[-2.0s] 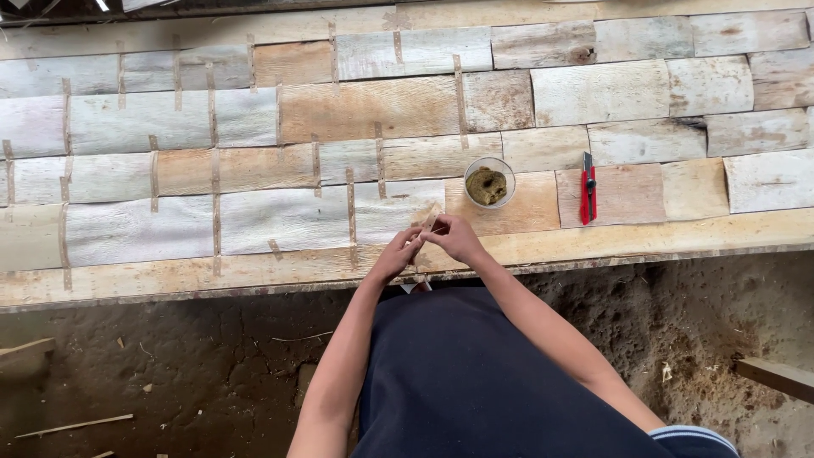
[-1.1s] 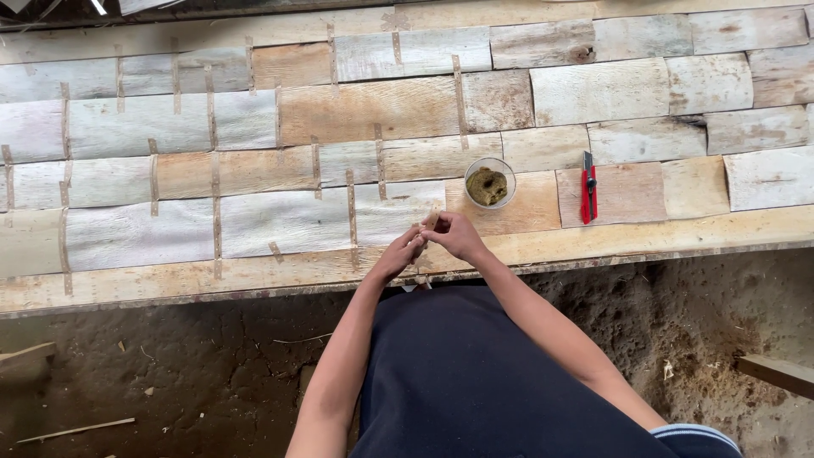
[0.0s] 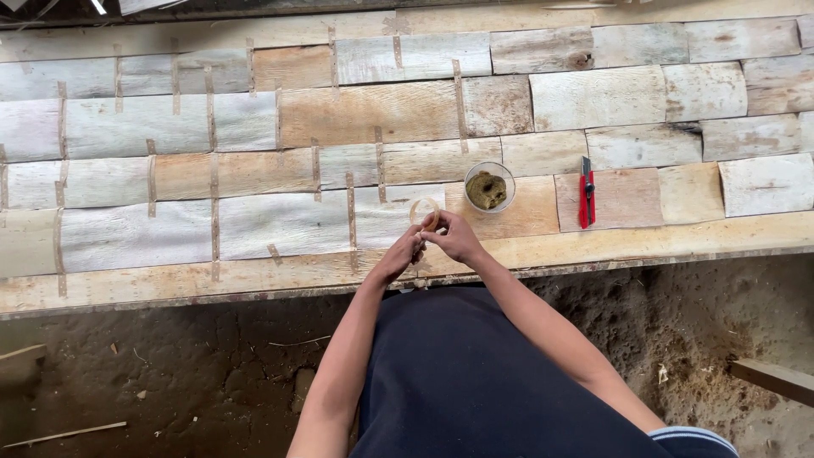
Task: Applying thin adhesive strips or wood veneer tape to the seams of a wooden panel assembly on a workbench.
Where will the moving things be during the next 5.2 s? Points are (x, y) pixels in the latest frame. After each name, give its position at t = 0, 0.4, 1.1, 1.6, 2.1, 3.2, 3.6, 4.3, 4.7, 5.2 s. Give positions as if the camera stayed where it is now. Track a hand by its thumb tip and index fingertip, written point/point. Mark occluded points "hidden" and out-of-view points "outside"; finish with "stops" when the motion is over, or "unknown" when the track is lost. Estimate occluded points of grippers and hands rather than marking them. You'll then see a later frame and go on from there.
small roll of brown tape: (418, 247) (418, 248) (363, 233) (367, 234) stops
strip of brown perforated tape: (424, 204) (421, 205) (549, 202) (571, 203) (532, 206) (486, 210) (517, 203) (478, 201) stops
left hand: (420, 233)/(431, 232) (417, 235)/(427, 232) (374, 242)/(354, 218) (396, 249)/(393, 236) (480, 215)/(486, 212) (437, 203)/(446, 197) (463, 190)/(463, 183) (451, 197)/(441, 186) (525, 230)/(518, 195) (521, 230)/(515, 194)
right hand: (420, 235)/(422, 222) (417, 234)/(422, 222) (505, 200)/(517, 204) (543, 219)/(543, 220) (534, 208)/(538, 198) (526, 212)/(525, 209) (543, 214)/(539, 212) (524, 200)/(521, 200) (516, 197)/(517, 198) (524, 202)/(521, 204)

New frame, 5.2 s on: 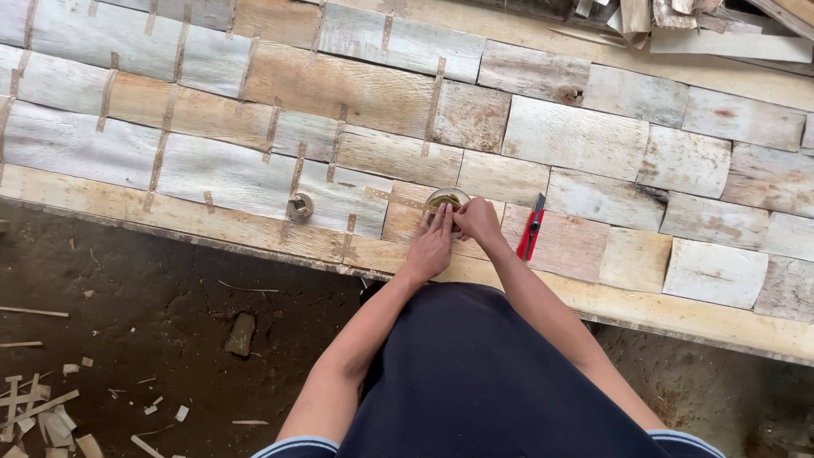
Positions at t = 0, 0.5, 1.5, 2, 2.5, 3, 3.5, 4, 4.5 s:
strip of brown perforated tape: (410, 202) (410, 203) (429, 210) (435, 214) (446, 215) (453, 217) (460, 217) (464, 219) (477, 218)
right hand: (452, 219)/(451, 220) (453, 211)/(452, 218) (469, 212)/(469, 212) (467, 220)/(462, 224) (471, 223)/(469, 225) (475, 222)/(473, 225) (480, 222)/(478, 223) (487, 224)/(489, 225) (510, 224)/(512, 225)

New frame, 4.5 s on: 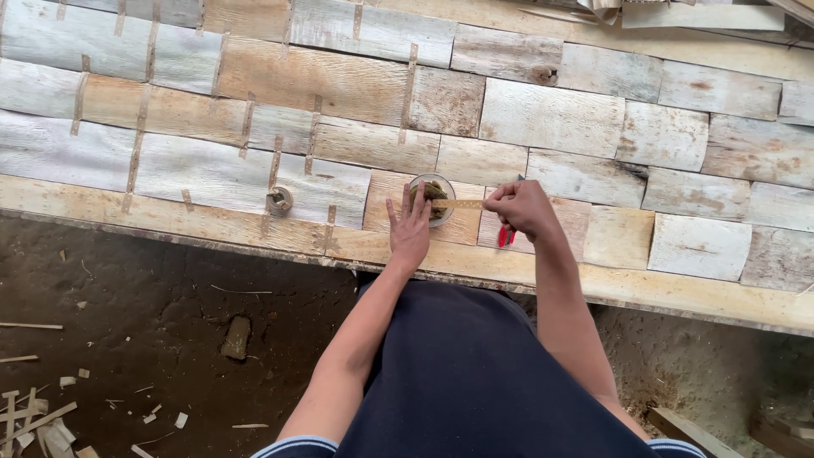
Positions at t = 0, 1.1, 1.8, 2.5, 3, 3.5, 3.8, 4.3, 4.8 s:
strip of brown perforated tape: (455, 204) (459, 163) (386, 162) (350, 188) (357, 174) (357, 163) (344, 164) stops
clear cup with brown sponge: (430, 200) (368, 160) (261, 143) stops
left hand: (418, 223)/(429, 202) (372, 194)/(369, 195) (237, 185)/(224, 179) (351, 189)/(347, 148) (356, 178)/(345, 132) (358, 167)/(333, 118) (351, 160)/(323, 117) (354, 165)/(328, 127) (349, 177)/(337, 148)
right hand: (485, 206)/(489, 207) (492, 165)/(492, 169) (405, 166)/(405, 170) (354, 169)/(365, 196) (362, 159)/(374, 175) (370, 143)/(381, 168) (368, 157)/(368, 146) (357, 164)/(358, 158) (356, 156)/(356, 153)

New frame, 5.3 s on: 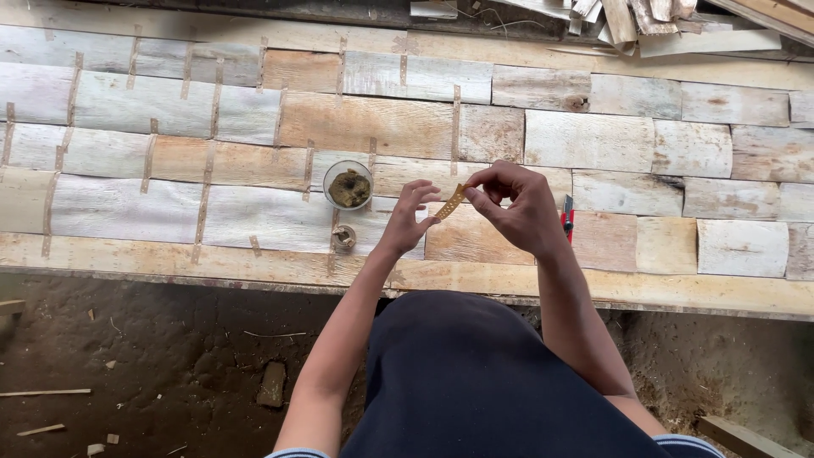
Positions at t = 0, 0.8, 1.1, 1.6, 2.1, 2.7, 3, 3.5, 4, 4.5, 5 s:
strip of brown perforated tape: (450, 204) (452, 205) (450, 209) (441, 217) (432, 237) stops
left hand: (441, 220)/(440, 192) (440, 219)/(441, 195) (440, 228)/(438, 203) (433, 277)/(421, 254) (431, 294)/(419, 280) stops
right hand: (465, 191)/(466, 189) (468, 192)/(467, 190) (470, 191)/(470, 188) (452, 172)/(452, 168) (436, 193)/(437, 189) stops

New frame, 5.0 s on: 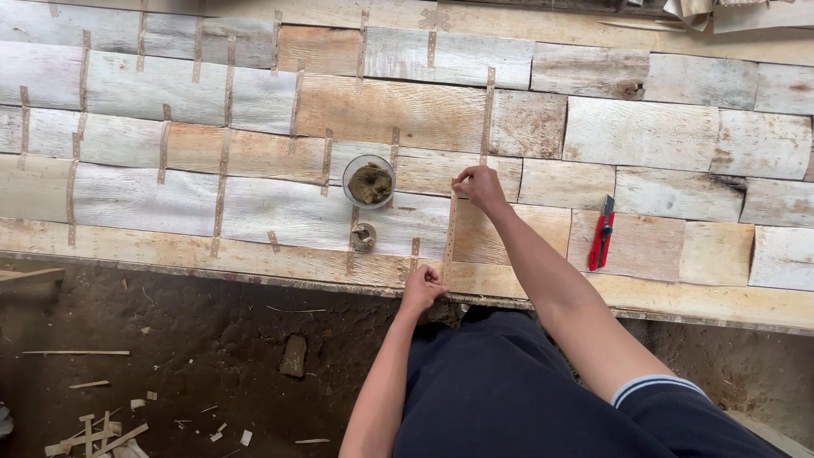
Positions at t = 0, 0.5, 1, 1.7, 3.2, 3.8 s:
right hand: (454, 189)/(455, 183) (455, 186)/(457, 182) (455, 184)/(459, 181) (457, 180)/(465, 176) (441, 286)/(444, 284) (440, 287)/(441, 288)

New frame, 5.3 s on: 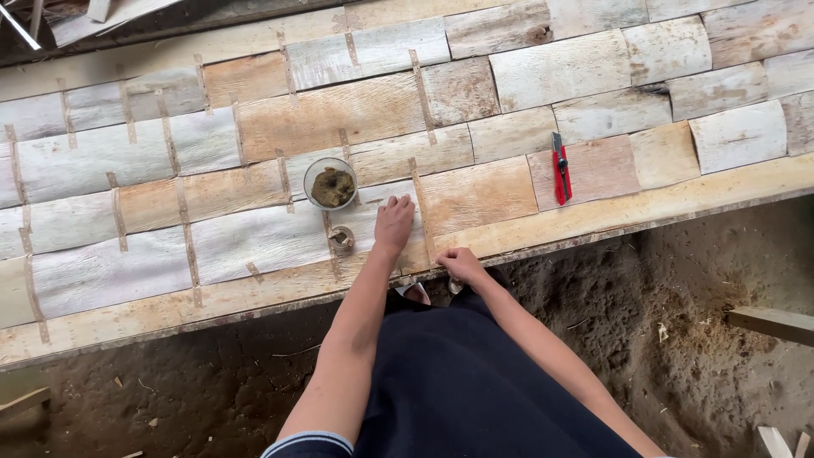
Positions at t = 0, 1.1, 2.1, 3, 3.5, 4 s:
left hand: (410, 216)/(411, 212) (404, 221)/(411, 170) (402, 208)/(414, 182) (406, 202)/(416, 192) (411, 205)/(417, 198) (406, 210)/(419, 205)

